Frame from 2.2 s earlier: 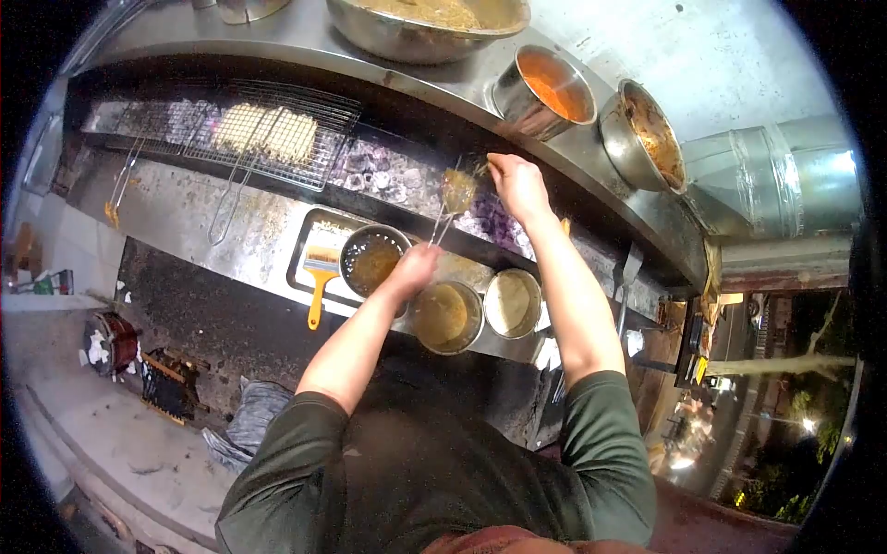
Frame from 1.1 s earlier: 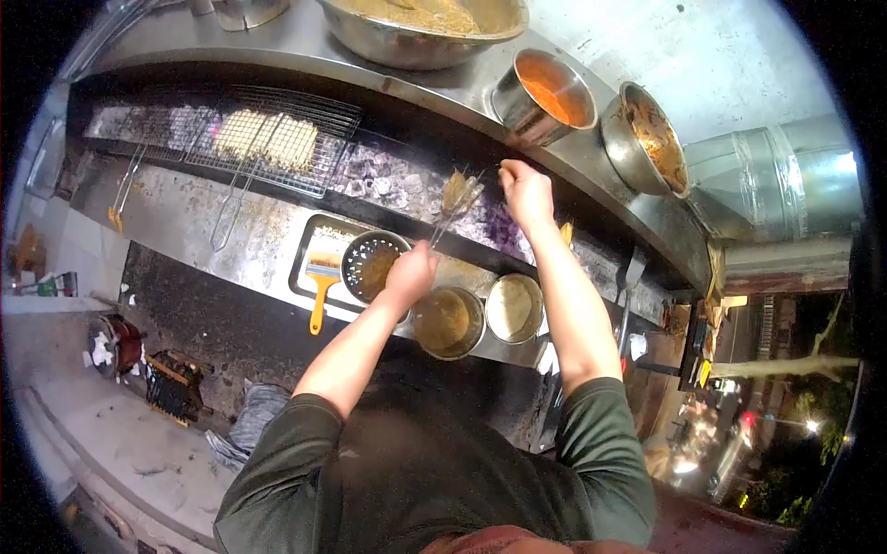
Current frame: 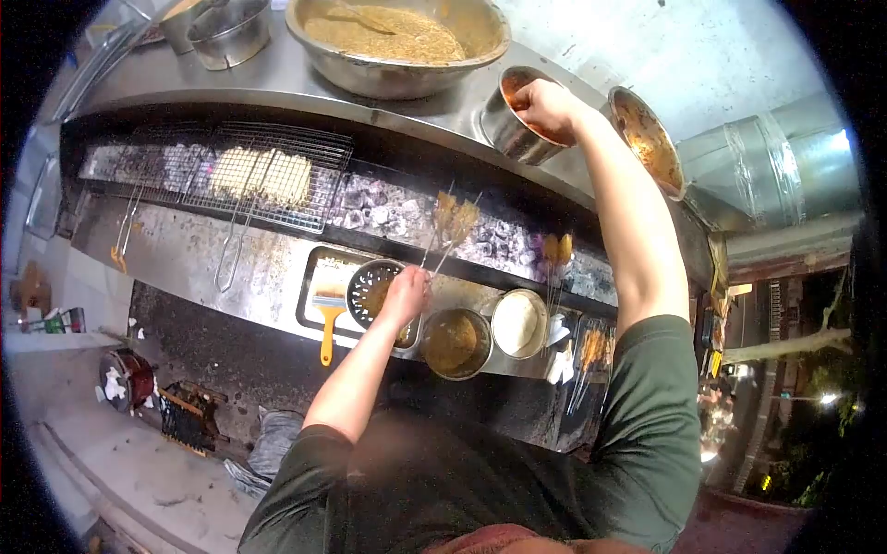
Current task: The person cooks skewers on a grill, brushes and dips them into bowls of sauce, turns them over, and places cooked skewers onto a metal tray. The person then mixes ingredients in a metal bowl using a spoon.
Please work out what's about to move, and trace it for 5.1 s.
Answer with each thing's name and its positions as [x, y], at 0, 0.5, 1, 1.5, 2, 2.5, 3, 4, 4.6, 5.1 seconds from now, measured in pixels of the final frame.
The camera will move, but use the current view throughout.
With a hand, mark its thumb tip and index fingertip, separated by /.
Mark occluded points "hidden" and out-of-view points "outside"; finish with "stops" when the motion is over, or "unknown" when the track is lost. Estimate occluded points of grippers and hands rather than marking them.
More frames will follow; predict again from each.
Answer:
left hand: [423, 271]/[429, 281] [416, 270]/[410, 275] [436, 293]/[425, 277] [413, 269]/[404, 271] [409, 262]/[405, 267] [405, 264]/[406, 270] [405, 264]/[402, 268] [415, 269]/[420, 283] stops
right hand: [519, 117]/[512, 111] [538, 89]/[541, 84] [572, 166]/[573, 159] unknown

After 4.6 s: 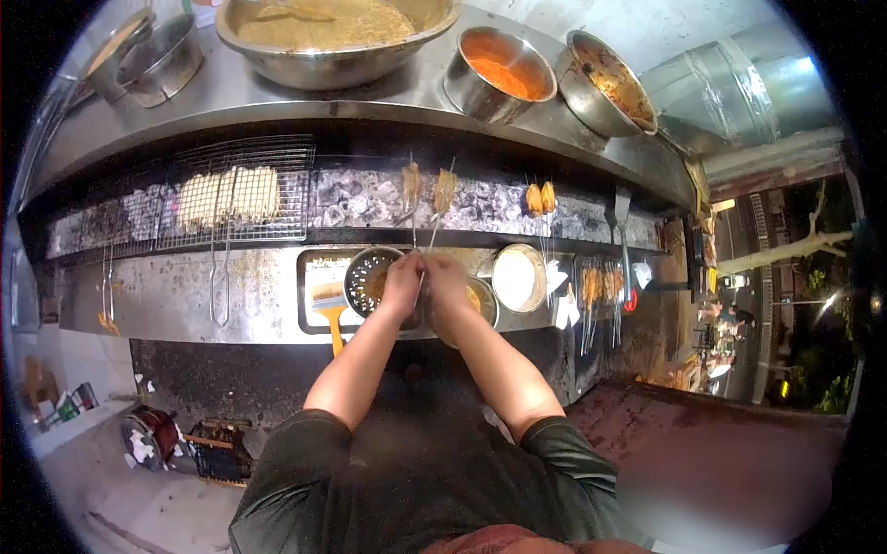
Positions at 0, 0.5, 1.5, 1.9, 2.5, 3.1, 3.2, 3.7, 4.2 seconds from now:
grilled food skewer: [410, 184] [410, 184] [535, 227] [640, 292] [616, 290] [613, 286] [613, 286] hidden hidden
grilled food skewer: [443, 191] [452, 187] [658, 294] [662, 312] [631, 287] [629, 285] [629, 285] hidden hidden
left hand: [414, 252]/[422, 264] [414, 253]/[420, 265] [521, 299]/[521, 313] [621, 334]/[619, 343] [608, 324]/[604, 328] [592, 327]/[582, 321] [611, 335]/[602, 328] [414, 383]/[405, 381] [338, 378]/[333, 380]
right hand: [428, 259]/[422, 263] [451, 258]/[442, 268] [632, 349]/[625, 348] [639, 347]/[636, 347] [622, 321]/[617, 323] [637, 328]/[638, 324] [631, 328]/[632, 323] [539, 261]/[541, 256] [551, 251]/[540, 254]

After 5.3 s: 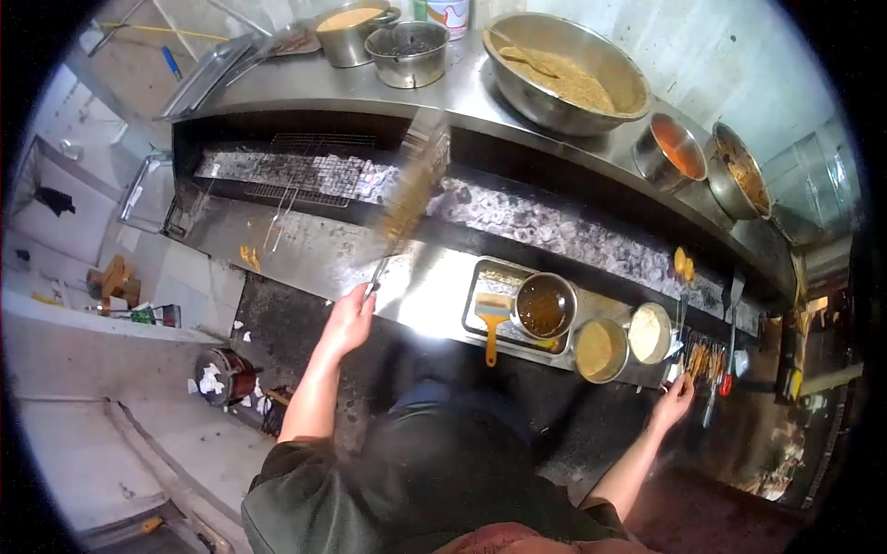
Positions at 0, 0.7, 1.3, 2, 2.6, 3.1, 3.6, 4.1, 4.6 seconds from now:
wire grill basket with food: [412, 194] [465, 196] stops
left hand: [372, 297]/[372, 289] [454, 261]/[462, 263] [461, 259]/[463, 265] [417, 269]/[416, 269] [347, 285]/[349, 285] [375, 287]/[375, 287] [399, 325]/[380, 324] [602, 274]/[604, 271] [750, 173]/[739, 160]
right hand: [683, 374]/[684, 373] [650, 386]/[652, 384] [621, 364]/[626, 354] [574, 290]/[579, 279] [629, 216]/[647, 210] [761, 205]/[768, 211] [757, 181]/[762, 185] [756, 188]/[759, 188] [769, 192]/[770, 185]

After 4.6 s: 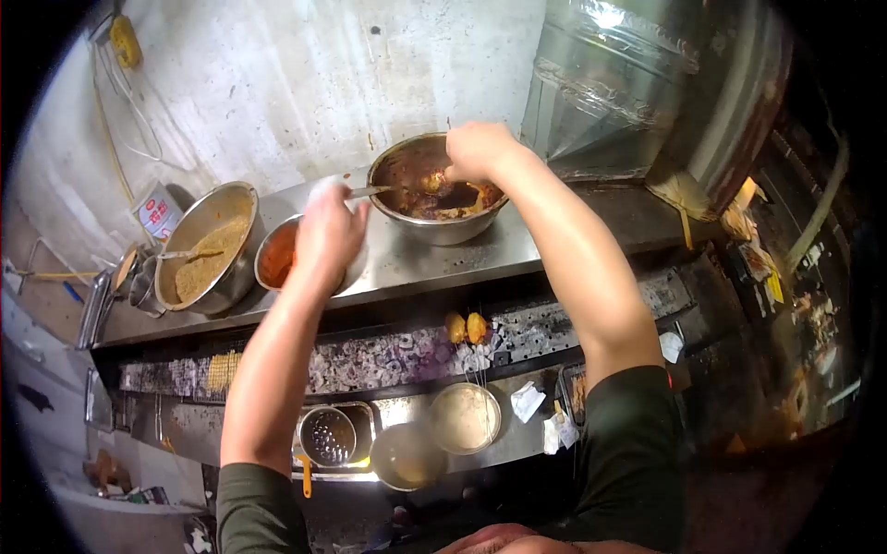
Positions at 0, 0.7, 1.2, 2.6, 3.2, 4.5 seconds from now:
metal bowl of dark chili sauce: [438, 188] [441, 185] [444, 190] [459, 189] [463, 192] [455, 211]
sauce-coated spoon: [438, 180] [447, 170] [415, 189] [466, 167] [464, 173] [464, 211]
left hand: [365, 204]/[346, 202] [383, 186]/[363, 211] [388, 200]/[388, 219] [394, 193]/[400, 212] [400, 194]/[407, 214] [366, 490]/[366, 488]
right hand: [460, 175]/[466, 163] [461, 163]/[475, 158] [414, 181]/[423, 170] [472, 145]/[485, 152] [466, 148]/[476, 158] [574, 270]/[592, 240]

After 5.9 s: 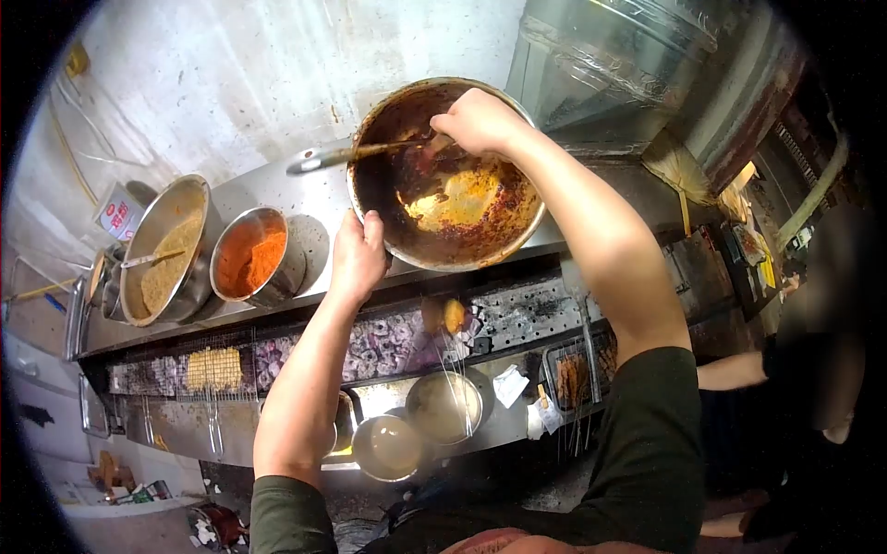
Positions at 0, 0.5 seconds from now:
sauce-coated spoon: [432, 147] [438, 195]
right hand: [434, 124]/[452, 134] [437, 174]/[455, 177]

